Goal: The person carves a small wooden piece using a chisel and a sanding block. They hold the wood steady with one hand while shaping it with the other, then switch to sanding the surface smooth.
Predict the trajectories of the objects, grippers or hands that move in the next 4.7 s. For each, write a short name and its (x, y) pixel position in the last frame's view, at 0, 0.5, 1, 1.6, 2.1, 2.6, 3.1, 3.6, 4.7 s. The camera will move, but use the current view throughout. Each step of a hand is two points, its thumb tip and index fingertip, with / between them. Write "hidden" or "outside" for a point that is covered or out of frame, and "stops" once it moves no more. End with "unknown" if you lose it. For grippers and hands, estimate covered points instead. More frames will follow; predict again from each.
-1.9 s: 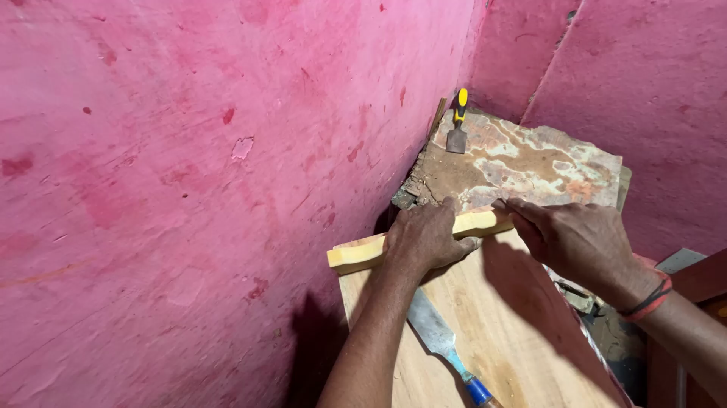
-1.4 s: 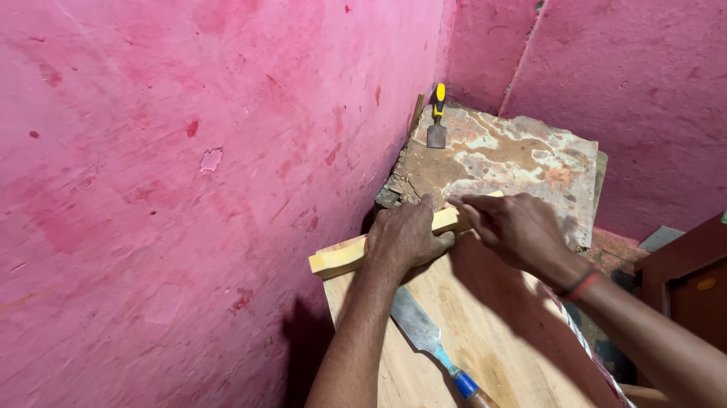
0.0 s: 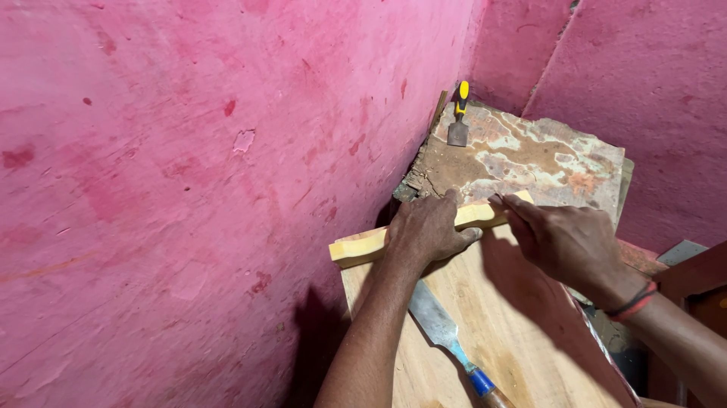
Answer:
small brown sandpaper roll: (499, 202) (499, 200) (505, 193) (467, 199) (498, 202) (501, 195) (466, 201) (490, 200) (462, 205)
left hand: (478, 237)/(447, 205) (478, 238)/(447, 206) (477, 236)/(448, 206) (470, 237)/(446, 210) (477, 237)/(447, 210) (478, 235)/(443, 194) (477, 237)/(438, 180) (481, 236)/(443, 187) (471, 239)/(437, 187)
right hand: (511, 217)/(503, 198) (512, 215)/(505, 198) (513, 209)/(505, 191) (479, 204)/(474, 197) (507, 212)/(498, 200) (517, 198)/(517, 197) (472, 197)/(470, 202) (509, 188)/(509, 193) (466, 199)/(467, 204)

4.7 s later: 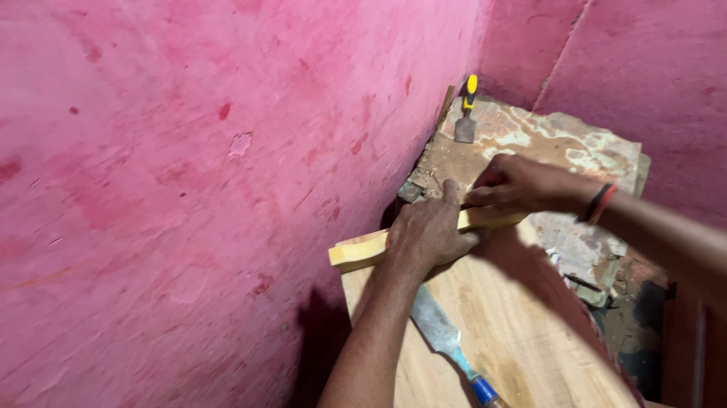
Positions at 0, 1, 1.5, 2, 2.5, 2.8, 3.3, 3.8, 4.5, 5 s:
small brown sandpaper roll: (468, 204) (472, 200) (515, 192) (485, 203) (499, 198) (513, 193) (471, 199) (510, 202) (516, 197) (472, 194)
right hand: (472, 198)/(473, 203) (481, 195)/(482, 209) (526, 188)/(524, 189) (491, 194)/(491, 202) (512, 192)/(510, 195) (528, 184)/(527, 186) (476, 197)/(471, 206) (533, 211)/(521, 198) (533, 207)/(520, 191) (485, 195)/(476, 199)

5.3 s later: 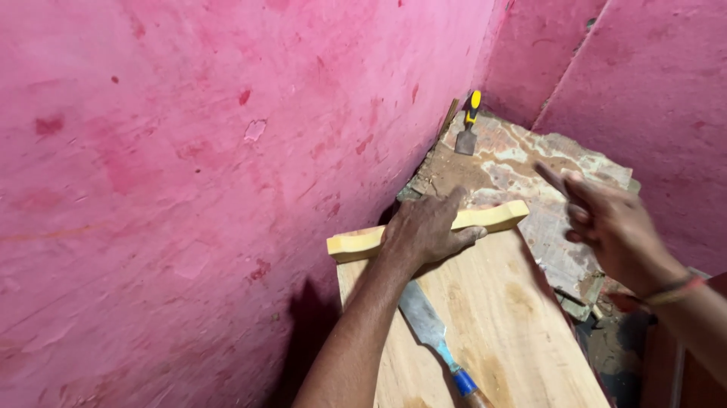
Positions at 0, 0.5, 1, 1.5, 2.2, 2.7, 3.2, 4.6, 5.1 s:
small brown sandpaper roll: (553, 180) (558, 228) (558, 227) (561, 224) (566, 218) (561, 225) (567, 218) (549, 225) (543, 220)
left hand: (479, 235)/(456, 194) (492, 220)/(490, 202) (478, 213)/(471, 210) (489, 208)/(485, 199) (490, 210)/(482, 196) (489, 219)/(483, 201) (481, 221)/(478, 199) (471, 226)/(461, 199) (467, 224)/(462, 199)
right hand: (577, 174)/(579, 200) (580, 232)/(567, 248) (578, 237)/(556, 227) (579, 238)/(563, 219) (583, 231)/(568, 212) (576, 239)/(565, 214) (585, 231)/(567, 213) (561, 241)/(552, 229) (558, 235)/(547, 220)

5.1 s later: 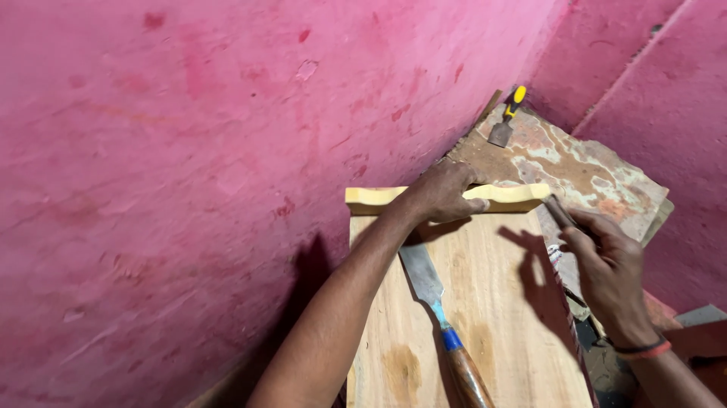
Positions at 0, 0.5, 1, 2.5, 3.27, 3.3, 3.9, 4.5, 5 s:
small brown sandpaper roll: (561, 215) (514, 210) (507, 202) (496, 208) (498, 211) (500, 206) (497, 205) (498, 201) (497, 197)
left hand: (484, 207)/(485, 185) (485, 212)/(486, 195) (482, 212)/(475, 202) (480, 212)/(484, 192) (482, 214)/(484, 195) stops
right hand: (572, 231)/(565, 217) (518, 230)/(528, 214) (506, 215)/(514, 205) (497, 220)/(500, 208) (505, 227)/(505, 216) (507, 228)/(506, 219) (504, 224)/(506, 212) (504, 220)/(506, 209) (504, 216)/(506, 204)

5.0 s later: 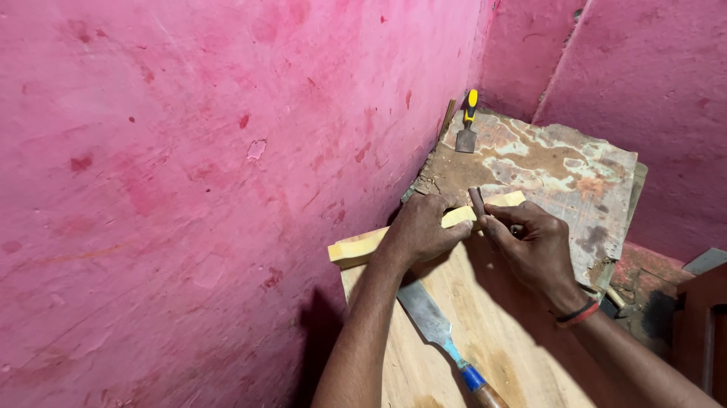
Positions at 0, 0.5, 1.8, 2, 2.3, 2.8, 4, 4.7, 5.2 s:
small brown sandpaper roll: (478, 207) (478, 215) (495, 222) (500, 199) (476, 213) (523, 197) (493, 206) (500, 201) (541, 192)
right hand: (490, 225)/(489, 212) (493, 236)/(490, 224) (511, 243)/(505, 229) (512, 226)/(510, 207) (488, 235)/(486, 221) (533, 225)/(536, 207) (512, 222)/(506, 211) (515, 220)/(515, 208) (555, 203)/(559, 194)

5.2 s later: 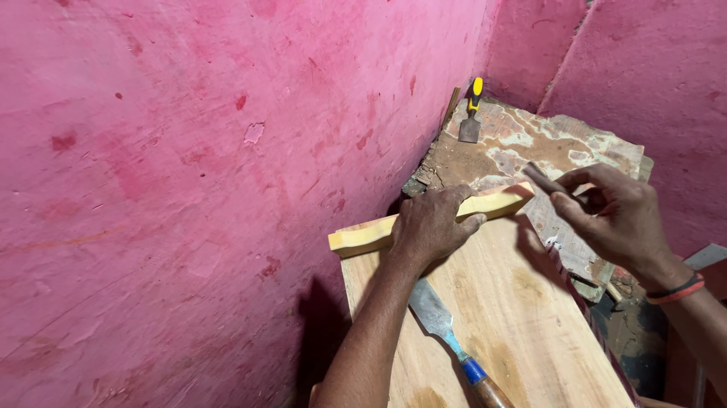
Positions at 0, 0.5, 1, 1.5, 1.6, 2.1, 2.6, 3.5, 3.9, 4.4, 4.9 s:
small brown sandpaper roll: (546, 184) (507, 192) (519, 198) (517, 197) (510, 188) (511, 185) (515, 195) (517, 197) (515, 195) (520, 196) (516, 192)
left hand: (481, 223)/(466, 199) (487, 219)/(483, 191) (487, 219)/(474, 200) (487, 218)/(475, 198) (486, 220)/(475, 201) (487, 220)/(478, 192) (487, 220)/(473, 200) (489, 218)/(476, 200) (490, 216)/(482, 193) (491, 215)/(483, 191) (489, 219)/(477, 199)
right hand: (560, 196)/(564, 187) (522, 200)/(513, 188) (537, 208)/(528, 197) (533, 207)/(524, 195) (530, 196)/(519, 185) (530, 198)/(519, 186) (535, 204)/(527, 194) (537, 211)/(527, 197) (536, 204)/(526, 193) (536, 211)/(530, 198) (531, 205)/(525, 191)

